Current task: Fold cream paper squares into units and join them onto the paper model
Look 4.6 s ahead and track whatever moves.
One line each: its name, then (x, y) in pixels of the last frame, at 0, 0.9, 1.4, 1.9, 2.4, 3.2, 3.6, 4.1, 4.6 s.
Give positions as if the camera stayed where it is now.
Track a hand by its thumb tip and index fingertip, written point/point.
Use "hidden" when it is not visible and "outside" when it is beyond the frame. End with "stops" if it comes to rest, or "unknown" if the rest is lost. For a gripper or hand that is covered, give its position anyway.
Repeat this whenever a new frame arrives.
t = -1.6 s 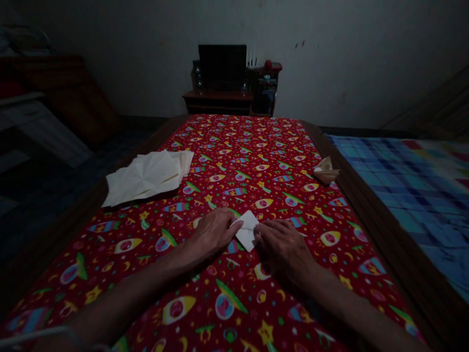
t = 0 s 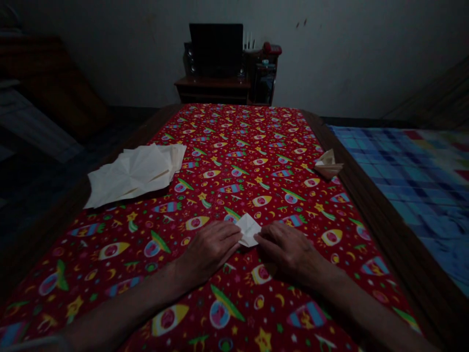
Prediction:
folded cream paper unit: (248, 230) (245, 226) (245, 226) (249, 223) (246, 219) (239, 227) (245, 226) (246, 226) (244, 220)
left hand: (238, 244)/(244, 238) (233, 229)/(230, 233) (228, 226)/(227, 232) (244, 255)/(255, 231) (245, 258)/(253, 232) (231, 258)/(240, 234) (223, 254)/(234, 236) (240, 227)/(238, 223) (245, 223)/(243, 226)
right hand: (264, 246)/(257, 241) (260, 228)/(265, 234) (260, 228)/(264, 234) (261, 228)/(264, 234) (258, 254)/(248, 230) (248, 246)/(239, 224) (269, 262)/(259, 236) (264, 243)/(257, 237) (258, 232)/(251, 218)

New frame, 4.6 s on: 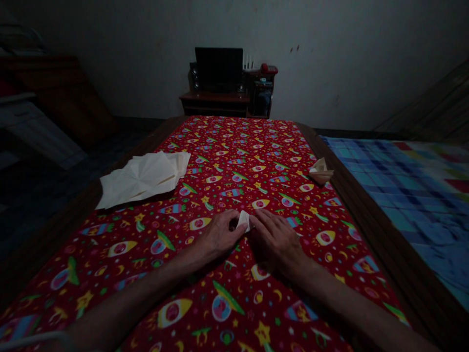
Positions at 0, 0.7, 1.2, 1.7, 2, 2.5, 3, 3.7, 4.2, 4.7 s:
folded cream paper unit: (244, 221) (266, 214) (287, 217) (253, 207) (239, 203) (239, 205) (240, 204) (242, 211) stops
left hand: (245, 223)/(244, 226) (250, 225)/(251, 217) (234, 217)/(240, 220) (236, 218)/(243, 220) (244, 207)/(246, 208) (243, 207)/(242, 212) (244, 208)/(244, 209) (240, 213)/(238, 208) (235, 215)/(242, 202) (238, 216)/(243, 205)
right hand: (257, 231)/(250, 218) (254, 235)/(247, 230) (299, 214)/(291, 207) unknown

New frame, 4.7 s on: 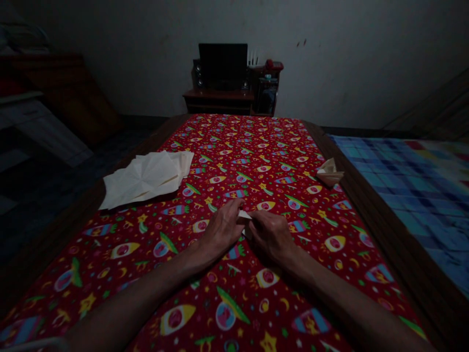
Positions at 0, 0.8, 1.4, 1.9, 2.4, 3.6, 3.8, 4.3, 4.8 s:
folded cream paper unit: (245, 217) (248, 224) (247, 225) (248, 223) (250, 228) (253, 230) (256, 228) stops
left hand: (243, 218)/(247, 207) (241, 233)/(250, 226) (242, 259)/(255, 238) (247, 259)/(257, 236) (254, 242)/(256, 218) (253, 219)/(253, 222) (258, 218)/(257, 219) (254, 220)/(254, 222) (255, 223)/(255, 225)
right hand: (253, 221)/(250, 223) (258, 232)/(251, 226) (263, 237)/(250, 226) (264, 237)/(249, 225) (264, 233)/(254, 227) (256, 222)/(258, 223) (259, 220)/(261, 222) (260, 223)/(263, 226) (261, 224)/(264, 229)

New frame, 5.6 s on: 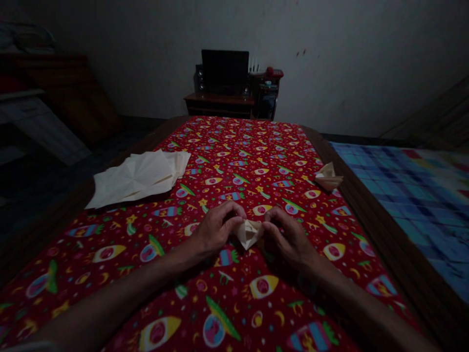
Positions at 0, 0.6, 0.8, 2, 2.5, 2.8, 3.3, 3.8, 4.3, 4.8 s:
folded cream paper unit: (249, 234) (249, 235) (250, 235) (250, 232) (248, 232) (244, 234) (242, 234) (243, 229) (255, 207) (254, 209)
left hand: (242, 218)/(243, 222) (239, 233)/(242, 236) (245, 238)/(254, 234) (247, 239)/(252, 238) (246, 232)/(248, 236) (241, 236)/(246, 228) (236, 233)/(245, 235) (235, 227)/(246, 218) (243, 215)/(241, 202) (246, 220)/(248, 209)
right hand: (266, 222)/(267, 228) (266, 235)/(266, 237) (266, 235)/(266, 237) (266, 235)/(265, 236) (257, 231)/(254, 226) (251, 229)/(252, 232) (250, 230)/(249, 229) (250, 230)/(253, 233) (257, 210)/(251, 218) (255, 211)/(252, 223)

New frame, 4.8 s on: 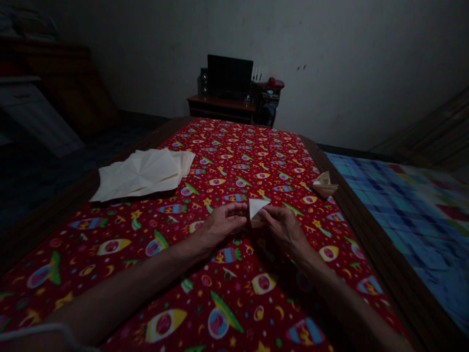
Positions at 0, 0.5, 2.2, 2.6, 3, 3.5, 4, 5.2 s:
folded cream paper unit: (257, 210) (254, 212) (248, 226) (252, 227) (252, 226) (270, 207) (357, 167) (331, 171)
left hand: (252, 219)/(252, 210) (251, 215)/(253, 216) (243, 215)/(244, 218) (243, 219)/(248, 223) (244, 217)/(250, 216) (237, 210)/(243, 197) (236, 215)/(248, 215) (238, 218)/(251, 223)
right hand: (259, 212)/(255, 224) (256, 218)/(256, 231) (262, 231)/(260, 237) (266, 231)/(263, 235) (264, 225)/(259, 231) (278, 202)/(274, 211) (361, 165)/(362, 166) (336, 169)/(339, 173)

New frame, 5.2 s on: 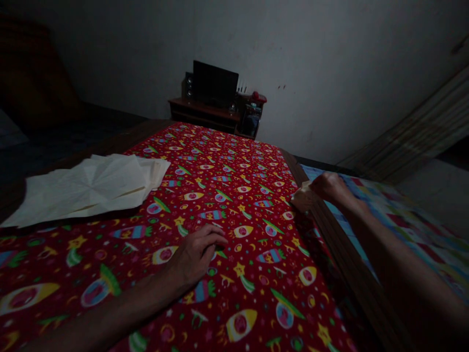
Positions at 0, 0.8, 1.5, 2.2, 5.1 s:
left hand: (214, 242)/(229, 246) (302, 204)/(303, 203) (303, 208)/(309, 205) (299, 197)/(304, 197) (302, 196)/(296, 198)
right hand: (313, 185)/(315, 189) (316, 188)/(317, 191) (314, 188)/(315, 192) (313, 192)/(314, 198) (315, 197)/(316, 201)

